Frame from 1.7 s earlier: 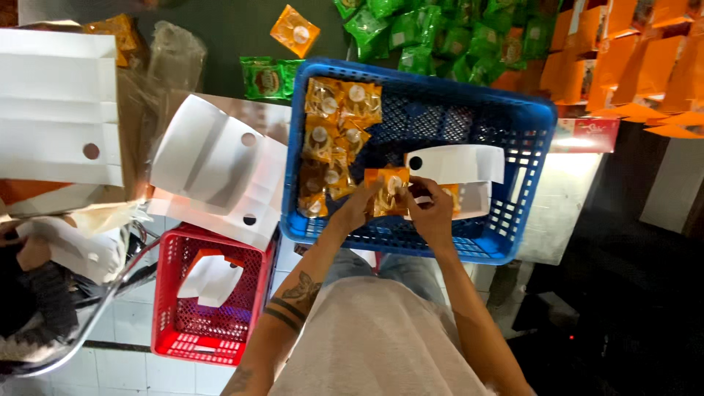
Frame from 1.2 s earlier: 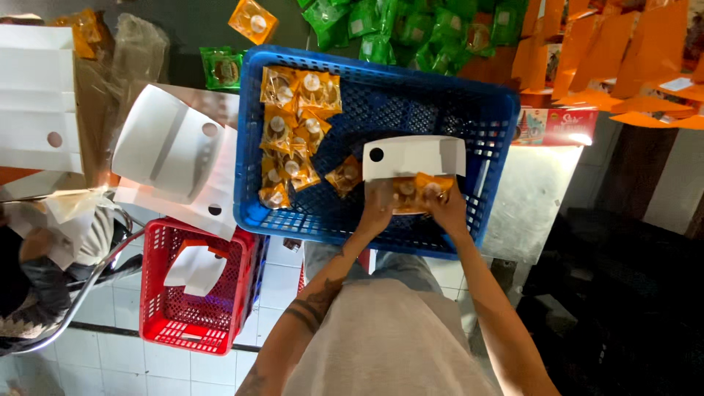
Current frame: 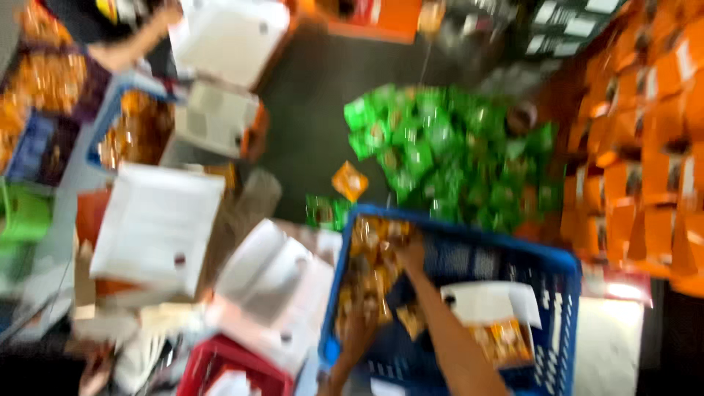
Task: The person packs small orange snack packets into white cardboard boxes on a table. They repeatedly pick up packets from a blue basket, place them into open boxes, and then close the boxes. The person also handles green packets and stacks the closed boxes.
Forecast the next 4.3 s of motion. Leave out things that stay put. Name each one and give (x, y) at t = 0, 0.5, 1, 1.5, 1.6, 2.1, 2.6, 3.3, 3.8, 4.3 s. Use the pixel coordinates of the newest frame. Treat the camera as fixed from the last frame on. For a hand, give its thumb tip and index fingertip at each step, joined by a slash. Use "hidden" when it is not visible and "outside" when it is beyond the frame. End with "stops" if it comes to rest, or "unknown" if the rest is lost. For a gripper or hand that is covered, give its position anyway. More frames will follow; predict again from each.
bunch of orange snack packets: (363, 299) (364, 249) (383, 299) (407, 295) (415, 305) (420, 321) (442, 337) (468, 363) (448, 336) (434, 336)
bunch of orange snack packets: (396, 236) (411, 254) (415, 297) (472, 285) (484, 303) (476, 323) (510, 332) (527, 341) (501, 345) (516, 331)
left hand: (373, 314)/(374, 302) (372, 264)/(368, 249) (393, 281)/(395, 275) (403, 331)/(389, 291) (411, 321)/(396, 290) (438, 333)/(418, 299) (450, 323)/(440, 316) (477, 354)/(468, 333) (468, 351)/(461, 331) (456, 336)/(431, 313)
right hand: (387, 243)/(411, 228) (400, 258)/(423, 257) (413, 300)/(422, 288) (480, 294)/(480, 280) (488, 302)/(487, 286) (496, 310)/(484, 309) (542, 320)/(521, 315) (561, 327)/(528, 317) (496, 351)/(499, 322) (516, 333)/(511, 320)

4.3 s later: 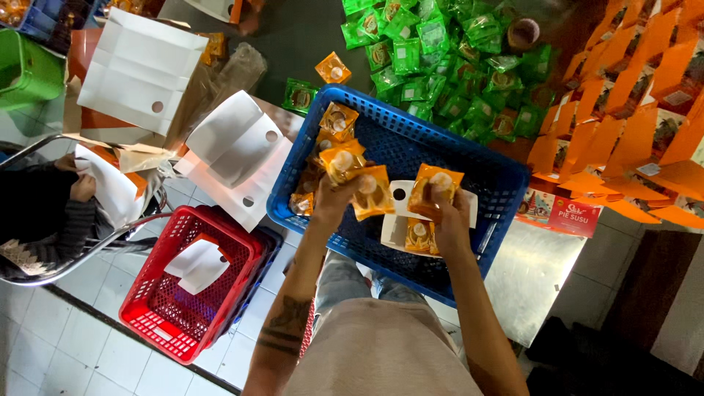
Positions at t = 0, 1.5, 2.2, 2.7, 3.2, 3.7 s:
bunch of orange snack packets: (361, 179) (401, 227) (402, 230) (408, 230) (409, 219) hidden
bunch of orange snack packets: (436, 189) (451, 236) (451, 236) (454, 234) (456, 224) hidden
left hand: (379, 180)/(364, 161) (396, 227)/(383, 224) (401, 246)/(421, 226) (404, 230)/(406, 209) (387, 204)/(408, 188) (416, 219)/(413, 204)
right hand: (435, 191)/(438, 185) (407, 220)/(419, 213) (421, 252)/(418, 226) (432, 241)/(446, 225) (470, 220)/(469, 199) (444, 249)/(450, 204)

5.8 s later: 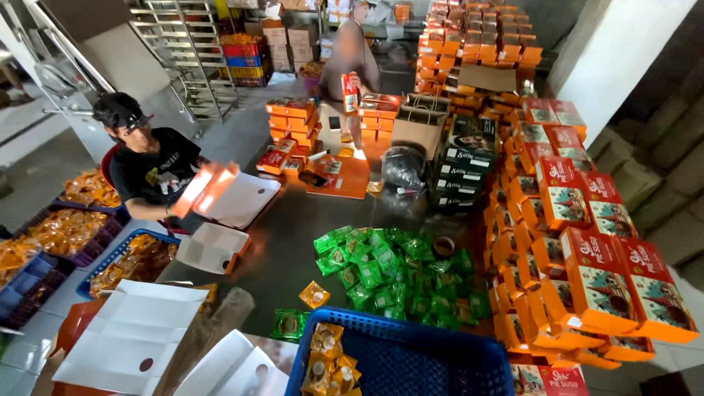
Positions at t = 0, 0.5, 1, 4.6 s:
white and orange cardboard box: (236, 369) (236, 369) (236, 369) (221, 364)

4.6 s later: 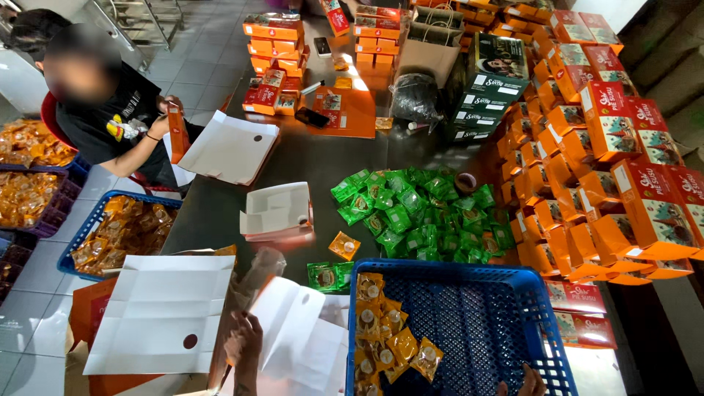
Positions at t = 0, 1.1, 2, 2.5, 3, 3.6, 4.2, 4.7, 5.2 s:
white and orange cardboard box: (280, 324) (490, 354) stops
bunch of orange snack packets: hidden hidden hidden hidden (379, 316) (398, 337) (397, 354) (406, 330) (418, 324)
left hand: (246, 313)/(228, 309) (463, 351)/(442, 337) outside (425, 392)/(398, 386) outside/(340, 391) (353, 341)/(348, 343) (387, 335)/(396, 328) (381, 332)/(385, 331) (367, 329)/(377, 331)
right hand: (502, 373)/(529, 362) (487, 346)/(477, 334) (483, 364)/(472, 351) (398, 328)/(396, 327) (365, 308)/(372, 308) (402, 324)/(401, 328) (403, 342)/(405, 347) (415, 328)/(414, 329) (428, 329)/(427, 320)

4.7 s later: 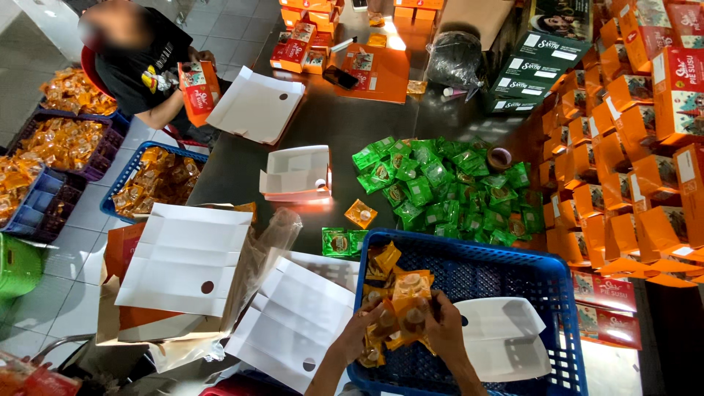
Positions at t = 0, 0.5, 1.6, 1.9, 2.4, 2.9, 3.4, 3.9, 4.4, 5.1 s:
bunch of orange snack packets: (411, 306) (422, 301) (440, 269) (417, 271) (424, 294) (483, 319) (513, 344) (524, 353) (531, 328) (536, 321)
bunch of orange snack packets: (380, 317) (378, 312) (376, 289) (386, 309) (392, 304) (452, 321) (477, 356) (496, 352) (506, 368) (495, 359)
left hand: (385, 305)/(390, 304) (372, 299)/(383, 302) (357, 293)/(372, 283) (364, 293)/(389, 289) (410, 309)/(398, 288) (471, 320)/(448, 296) (491, 354)/(487, 349) (484, 356)/(485, 350) (486, 354)/(477, 338) (483, 354)/(473, 338)
right hand: (420, 305)/(420, 305) (432, 308)/(433, 299) (447, 278)/(452, 282) (429, 283)/(429, 290) (437, 314)/(452, 283) (502, 320)/(498, 308) (540, 344)/(531, 339) (545, 349)/(535, 344) (562, 324)/(554, 318) (570, 322)/(551, 307)

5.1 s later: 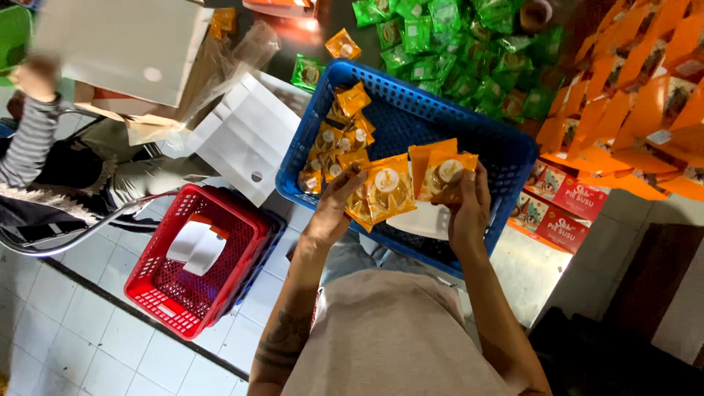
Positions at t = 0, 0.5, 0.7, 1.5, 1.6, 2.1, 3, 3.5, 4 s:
bunch of orange snack packets: (444, 173) (436, 176) (407, 189) (425, 218) (430, 227) (402, 219) stops
bunch of orange snack packets: (381, 189) (368, 182) (377, 192) (387, 220) (388, 222) (353, 206) (276, 172) (275, 151) (354, 182)
orange snack packets: hidden hidden hidden hidden hidden hidden (321, 136) (322, 133) (364, 180)
left hand: (366, 178)/(371, 170) (367, 169)/(363, 164) (395, 175)/(392, 174) (405, 207)/(399, 211) (407, 211)/(402, 213) (362, 199)/(358, 188) (278, 164)/(291, 168) (253, 128)/(295, 142) (332, 156)/(364, 169)
right hand: (474, 178)/(467, 164) (466, 184)/(460, 171) (408, 193)/(410, 198) (413, 214)/(427, 220) (418, 221)/(434, 225) (378, 203)/(394, 204) (316, 126)/(326, 134) (327, 141)/(336, 136) (359, 167)/(359, 166)

